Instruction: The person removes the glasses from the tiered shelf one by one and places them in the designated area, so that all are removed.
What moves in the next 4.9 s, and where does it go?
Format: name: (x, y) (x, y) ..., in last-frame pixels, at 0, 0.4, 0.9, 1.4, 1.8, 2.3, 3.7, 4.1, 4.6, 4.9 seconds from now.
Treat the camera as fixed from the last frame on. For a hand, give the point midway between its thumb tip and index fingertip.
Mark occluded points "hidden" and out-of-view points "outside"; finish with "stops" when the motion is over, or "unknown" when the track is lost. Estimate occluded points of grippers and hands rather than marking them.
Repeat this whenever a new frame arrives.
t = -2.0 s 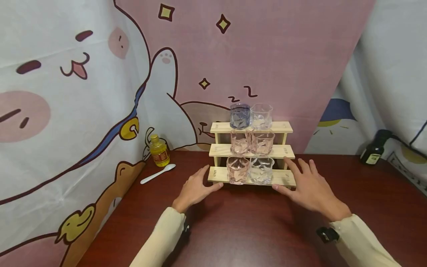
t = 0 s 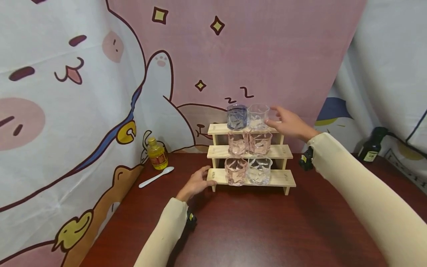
clear faceted glass: (258, 118) (258, 118) (258, 118) (258, 118) (258, 117) (259, 118) (267, 107) (273, 109) (281, 115) (288, 119)
right hand: (272, 112) (267, 108) (262, 108) (263, 109) (264, 109) (265, 110) (272, 100) (278, 101) (286, 106) (293, 111)

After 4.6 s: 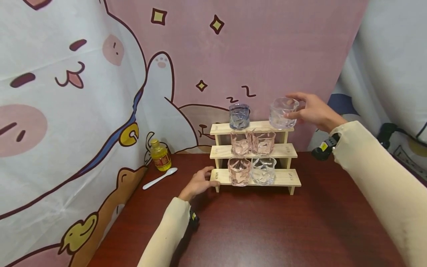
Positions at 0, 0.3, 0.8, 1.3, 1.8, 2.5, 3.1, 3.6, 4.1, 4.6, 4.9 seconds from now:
clear faceted glass: (284, 113) (292, 118) (308, 128) (316, 137) (315, 148) (311, 157) (308, 163) (305, 163) stops
right hand: (289, 104) (297, 109) (310, 118) (322, 129) (324, 141) (322, 153) (318, 157) (316, 159) (314, 159) stops

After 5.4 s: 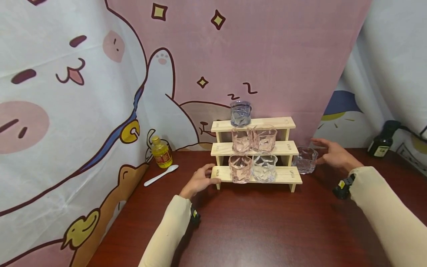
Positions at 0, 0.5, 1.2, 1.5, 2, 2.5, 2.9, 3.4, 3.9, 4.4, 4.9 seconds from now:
right hand: (320, 151) (316, 132) (298, 116) (287, 112) (270, 111) (253, 110) (248, 110) (245, 109) (246, 108) (246, 108) (247, 101)

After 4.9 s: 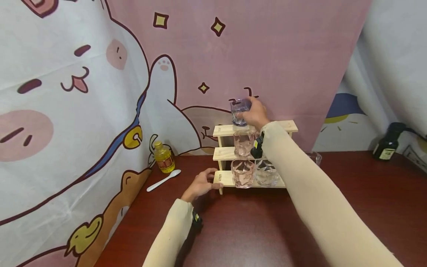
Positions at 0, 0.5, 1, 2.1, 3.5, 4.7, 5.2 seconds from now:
blue faceted glass: (242, 112) (248, 107) (257, 106) (289, 118) (326, 135) (342, 150) (340, 157)
right hand: (248, 105) (255, 100) (264, 98) (296, 108) (334, 127) (352, 141) (351, 149)

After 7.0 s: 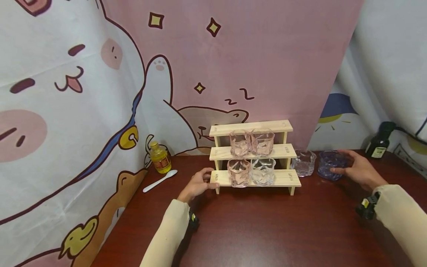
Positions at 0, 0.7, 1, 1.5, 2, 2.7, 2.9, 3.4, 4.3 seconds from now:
right hand: (342, 161) (338, 162) (338, 162) (331, 145) (306, 129) (283, 126) (278, 126) (270, 128) (272, 133)

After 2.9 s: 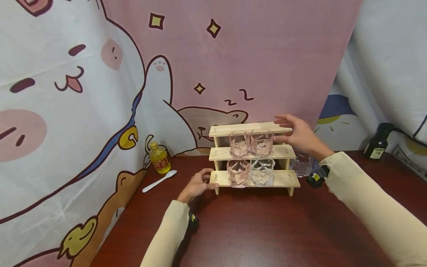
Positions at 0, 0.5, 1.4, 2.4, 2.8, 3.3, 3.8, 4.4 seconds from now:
right hand: (277, 127) (269, 128) (271, 134) (268, 137) stops

